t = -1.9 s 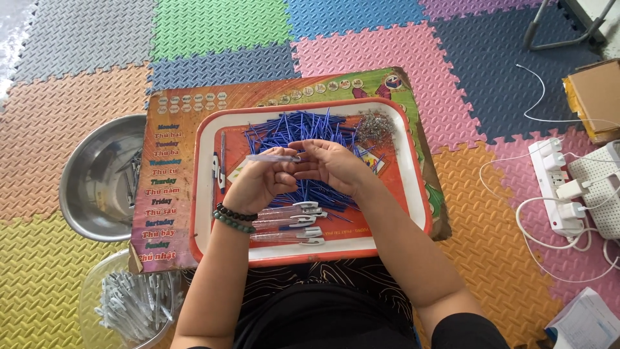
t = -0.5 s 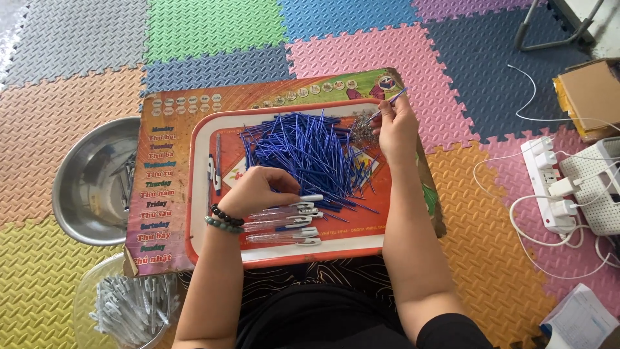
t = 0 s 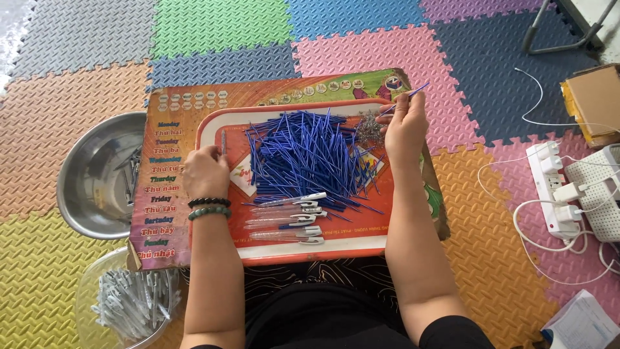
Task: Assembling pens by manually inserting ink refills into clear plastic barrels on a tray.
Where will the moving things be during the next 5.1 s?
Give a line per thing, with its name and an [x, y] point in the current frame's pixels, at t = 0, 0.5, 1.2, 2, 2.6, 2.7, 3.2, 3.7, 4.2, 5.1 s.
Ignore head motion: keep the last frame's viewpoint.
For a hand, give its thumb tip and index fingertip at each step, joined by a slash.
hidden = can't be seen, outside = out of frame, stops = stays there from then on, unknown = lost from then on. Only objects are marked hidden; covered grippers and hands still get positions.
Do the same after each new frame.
clear pen barrel with white clip: [224, 155] [229, 135] [271, 152] [295, 163] [294, 163] [294, 163] [296, 163] [293, 163] [302, 180] [304, 182]
blue ink refill: [405, 99] [388, 99] [374, 106] [322, 136] [324, 141] [324, 142] [316, 149] [313, 146] [326, 127] [323, 130]
left hand: [224, 158]/[219, 152] [228, 145]/[222, 145] [259, 141]/[256, 133] [291, 163]/[291, 133] [289, 163]/[289, 132] [290, 163]/[288, 132] [291, 161]/[286, 130] [291, 161]/[288, 130] [301, 179]/[306, 152] [301, 181]/[310, 155]
right hand: [406, 95]/[398, 101] [374, 104]/[378, 101] [354, 111]/[357, 111] [298, 147]/[304, 143] [296, 150]/[303, 146] [295, 152]/[302, 147] [292, 152]/[296, 149] [308, 169]/[317, 131] [314, 136]/[319, 144] [323, 130]/[317, 127]

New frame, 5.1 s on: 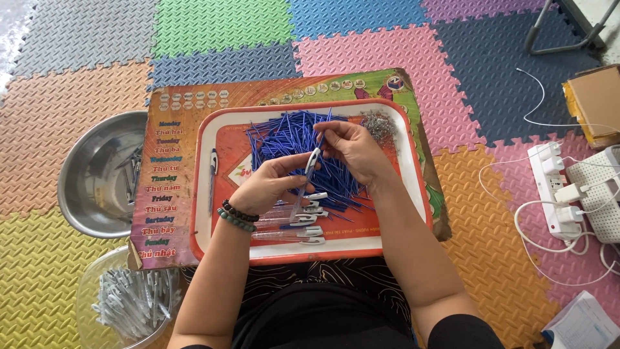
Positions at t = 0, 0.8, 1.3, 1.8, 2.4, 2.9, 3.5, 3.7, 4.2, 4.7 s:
clear pen barrel with white clip: [304, 181] [303, 182] [282, 167] [272, 177] [293, 195] [292, 200] stops
clear pen barrel with white clip: [212, 180] [212, 180] [212, 180] [212, 180] [212, 180] [212, 180] [212, 180] [226, 172] [313, 160] [302, 154]
blue ink refill: [324, 129] [328, 128] [322, 131] [316, 133] [402, 104] [408, 103] [413, 95] [407, 104] [359, 121] [337, 130]
left hand: [302, 181]/[311, 154] [297, 174]/[306, 148] [280, 155]/[295, 149] [277, 160]/[292, 150] [300, 200]/[307, 193] [275, 173]/[278, 162] [212, 173]/[209, 169] [218, 175]/[214, 175] [295, 147]/[295, 138] [298, 151]/[294, 127]
right hand: [324, 129]/[318, 126] [318, 132]/[316, 127] [306, 148]/[298, 143] [315, 137]/[309, 134] [406, 99]/[405, 98] [410, 100]/[410, 105] [417, 94]/[406, 99] [385, 101]/[395, 97] [329, 129]/[335, 125] [305, 141]/[311, 136]

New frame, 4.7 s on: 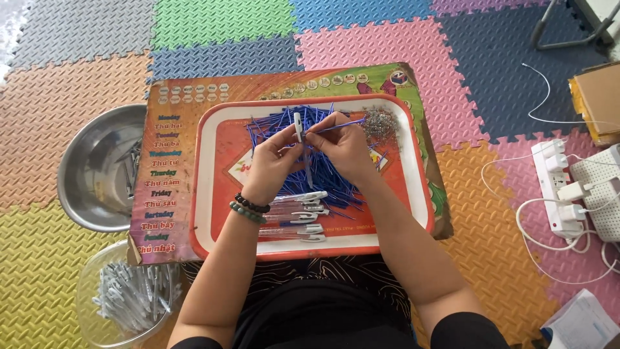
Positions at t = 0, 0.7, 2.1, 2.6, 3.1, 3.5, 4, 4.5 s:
clear pen barrel with white clip: [303, 149] [295, 150] [303, 161] [298, 160] [300, 155] [291, 146] [294, 131] [324, 101]
blue ink refill: [339, 126] [333, 131] [329, 120] [327, 115] [329, 113] [327, 115] stops
left hand: [300, 147]/[295, 123] [299, 145]/[295, 121] [309, 165]/[313, 146] [314, 172]/[315, 147] [314, 169]/[316, 145] [309, 163]/[306, 133] [298, 143]/[306, 134] [290, 129]/[301, 125]
right hand: [306, 137]/[313, 132] [303, 137]/[309, 133] [322, 125]/[323, 133] [327, 121]/[327, 125] [331, 115]/[331, 119] [323, 130]/[327, 119] [325, 123]/[306, 126] [333, 116]/[321, 112]

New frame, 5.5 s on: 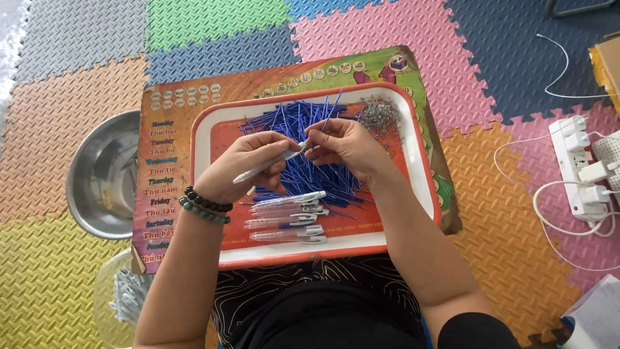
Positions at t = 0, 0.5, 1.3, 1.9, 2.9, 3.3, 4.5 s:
clear pen barrel with white clip: [271, 162] [294, 200] hidden hidden hidden hidden hidden
blue ink refill: [327, 117] [393, 87] [373, 114] [392, 114] [397, 114] [397, 115] [364, 133]
bunch of clear pens with white clips: [288, 219] [288, 219] [291, 226] [286, 215] [272, 216] [277, 235] [281, 224]
left hand: [282, 144]/[294, 145] [289, 212]/[296, 200] [291, 224]/[284, 207] [282, 228]/[276, 209] [269, 231]/[262, 217] [270, 250]/[268, 235] [276, 233]/[273, 218]
right hand: [313, 132]/[310, 130] [382, 99]/[387, 99] [361, 139]/[359, 127] [376, 133]/[376, 128] [375, 131]/[379, 125] [377, 131]/[382, 123] [363, 139]/[366, 129]

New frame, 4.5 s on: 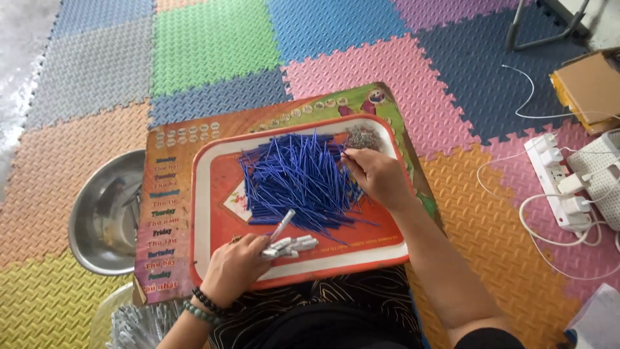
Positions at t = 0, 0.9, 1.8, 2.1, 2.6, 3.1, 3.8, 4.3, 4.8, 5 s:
blue ink refill: [345, 157] [387, 128] [417, 104] [413, 112] [436, 118] [528, 163] [564, 252] stops
bunch of clear pens with white clips: [274, 247] [269, 240] [260, 232] [235, 219] [17, 242] [89, 229] outside stops
bunch of clear barrels with white and dark clips: [135, 208] [135, 208] [135, 208] [135, 208] [135, 208] [135, 208] [135, 208] [122, 123] [114, 123] [102, 124]
left hand: [269, 257]/[266, 242] [266, 257]/[267, 233] [261, 253]/[256, 242] [250, 241]/[235, 240] [54, 243]/[44, 241] [126, 223]/[117, 229] [177, 187]/[184, 167] [117, 117]/[103, 119] [140, 137]/[79, 127] [126, 129]/[107, 130]
right hand: [344, 162]/[346, 153] [374, 134]/[386, 112] [394, 120]/[419, 89] [398, 127]/[415, 98] [418, 130]/[435, 106] [499, 169]/[522, 150] [581, 248]/[550, 252] [586, 246]/[554, 249] stops

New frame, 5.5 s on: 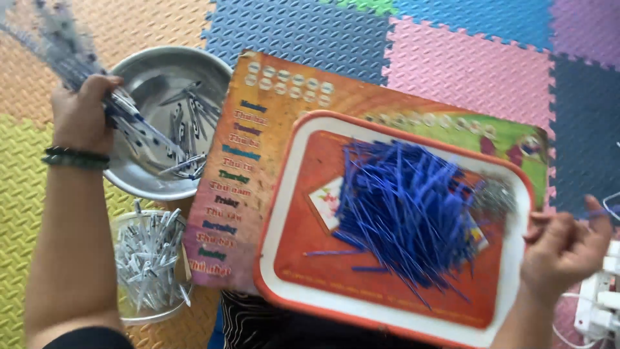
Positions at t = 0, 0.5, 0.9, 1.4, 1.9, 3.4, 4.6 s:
blue ink refill: [586, 215] [445, 156] [396, 181] [381, 170] [356, 140] [344, 153] [334, 163]
bunch of clear barrels with white and dark clips: [89, 82] [272, 172] [257, 183] [250, 177] [242, 180] [239, 188] [239, 188]
left hand: [108, 82]/[106, 78] [286, 176]/[266, 165] [258, 175]/[237, 165] [268, 193]/[276, 194] [271, 194]/[281, 184] [309, 179]/[300, 150] [308, 178]/[298, 151]
right hand: [564, 214]/[589, 197] [434, 165]/[443, 143] [395, 188]/[394, 180] [362, 188]/[364, 178] [336, 156]/[334, 152] [321, 159]/[327, 154] [308, 170]/[317, 167]

